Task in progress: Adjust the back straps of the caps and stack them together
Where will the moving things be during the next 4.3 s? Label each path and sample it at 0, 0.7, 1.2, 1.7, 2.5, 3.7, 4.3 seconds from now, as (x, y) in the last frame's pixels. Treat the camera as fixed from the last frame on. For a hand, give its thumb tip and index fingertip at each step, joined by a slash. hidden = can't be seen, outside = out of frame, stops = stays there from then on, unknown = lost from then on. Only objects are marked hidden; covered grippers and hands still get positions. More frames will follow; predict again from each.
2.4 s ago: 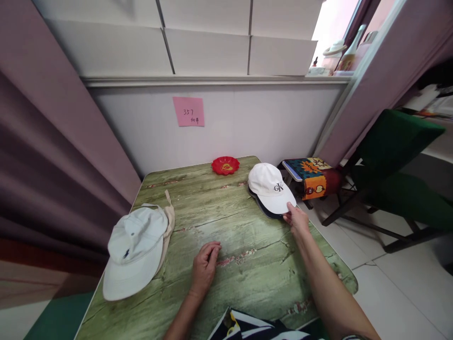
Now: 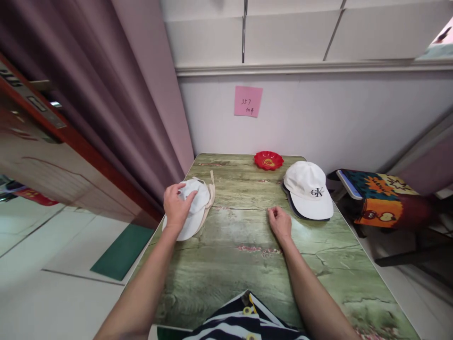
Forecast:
white cap with navy polo player logo: (190, 205) (183, 196) (245, 221) (251, 228) (260, 205) (249, 215) (250, 206)
left hand: (196, 192)/(188, 188) (178, 183)/(175, 187) (243, 203)/(238, 211) (233, 203)/(234, 210) (244, 198)/(245, 193) (246, 225)/(248, 216) (243, 203)/(243, 197)
right hand: (269, 209)/(271, 215) (270, 209)/(271, 214) (269, 214)/(254, 211) (268, 221)/(257, 216) (273, 206)/(271, 202) (251, 257)/(249, 257) (272, 203)/(264, 202)

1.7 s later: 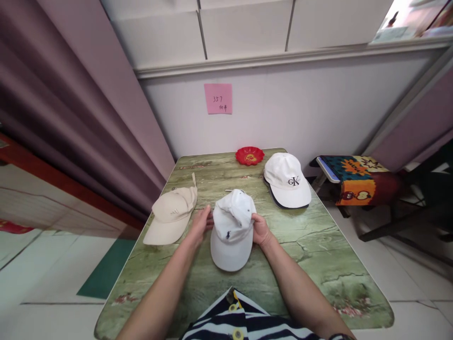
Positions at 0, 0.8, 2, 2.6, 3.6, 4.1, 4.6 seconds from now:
white cap with navy polo player logo: (233, 228) (235, 204) (228, 215) (226, 207) (227, 202) stops
left hand: (212, 205)/(215, 212) (214, 200)/(217, 195) (225, 225)/(227, 217) (218, 204)/(218, 198) (213, 204)/(209, 204) (215, 206)/(211, 205) (216, 205)/(212, 205)
right hand: (247, 218)/(237, 214) (249, 203)/(246, 199) (228, 258)/(228, 258) (240, 201)/(235, 201) (228, 206)/(229, 209) (225, 206)/(225, 211) (224, 208)/(225, 214)

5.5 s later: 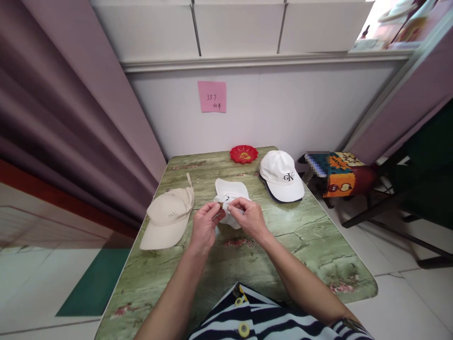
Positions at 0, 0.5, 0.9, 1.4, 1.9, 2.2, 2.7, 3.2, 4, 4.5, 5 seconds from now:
left hand: (222, 205)/(218, 205) (223, 206)/(220, 206) (224, 206)/(221, 206) (224, 207)/(223, 207) (224, 209)/(223, 208) (224, 209)/(223, 208) (223, 208)/(222, 207) (227, 209)/(226, 207) (229, 210)/(227, 209) (226, 213)/(227, 210) (219, 211)/(219, 211)
right hand: (230, 207)/(228, 209) (230, 207)/(230, 211) (231, 207)/(231, 211) (230, 208)/(229, 211) (232, 208)/(231, 212) (232, 208)/(231, 212) (234, 208)/(233, 213) (231, 209)/(231, 212) (230, 212)/(228, 212) (235, 215)/(233, 212) (239, 209)/(241, 215)

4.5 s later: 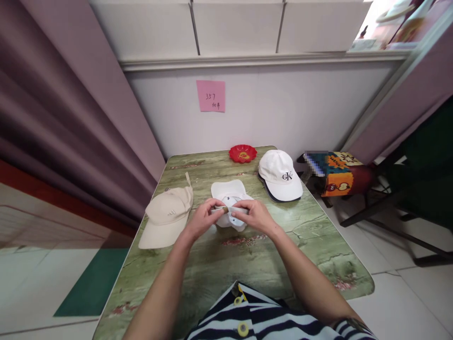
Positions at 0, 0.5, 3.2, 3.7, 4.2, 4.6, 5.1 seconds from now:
white cap with navy polo player logo: (229, 202) (229, 203) (221, 226) (227, 210) (233, 196) (277, 149) (281, 170)
right hand: (233, 213)/(232, 211) (238, 208)/(240, 213) (244, 194)/(230, 193) (255, 202)/(230, 205) (258, 195)/(255, 190) (296, 163)/(294, 161) (296, 185)/(295, 183)

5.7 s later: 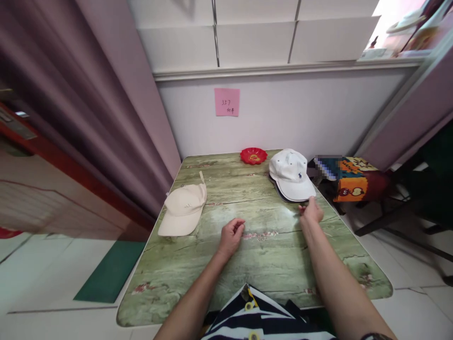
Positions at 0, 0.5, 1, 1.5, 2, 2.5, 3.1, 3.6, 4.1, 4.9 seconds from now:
beige cap: (183, 209) (186, 209) (243, 235) (251, 248) (247, 192) (242, 214) (240, 214) (233, 202) stops
left hand: (244, 227)/(245, 224) (188, 199)/(169, 196) unknown
right hand: (311, 196)/(310, 202) (279, 208)/(280, 214) (270, 212)/(270, 217) (259, 227)/(260, 228) (268, 193)/(267, 181) (262, 229)/(254, 220) (256, 211)/(254, 217) (244, 206)/(243, 210) (245, 209)/(243, 209) (245, 211)/(242, 210)

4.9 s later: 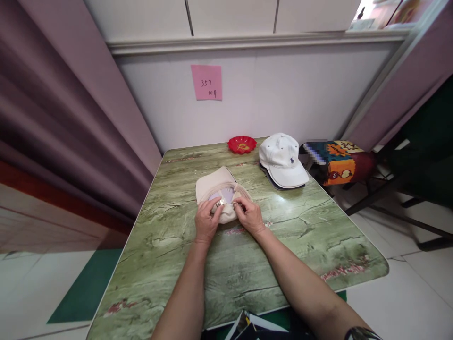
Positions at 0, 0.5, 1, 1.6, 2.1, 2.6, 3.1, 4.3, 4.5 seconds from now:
left hand: (222, 206)/(222, 199) (225, 207)/(227, 202) (226, 208)/(228, 205) (224, 207)/(225, 206) (226, 207)/(226, 203) (228, 208)/(226, 202) (228, 208)/(226, 207) stops

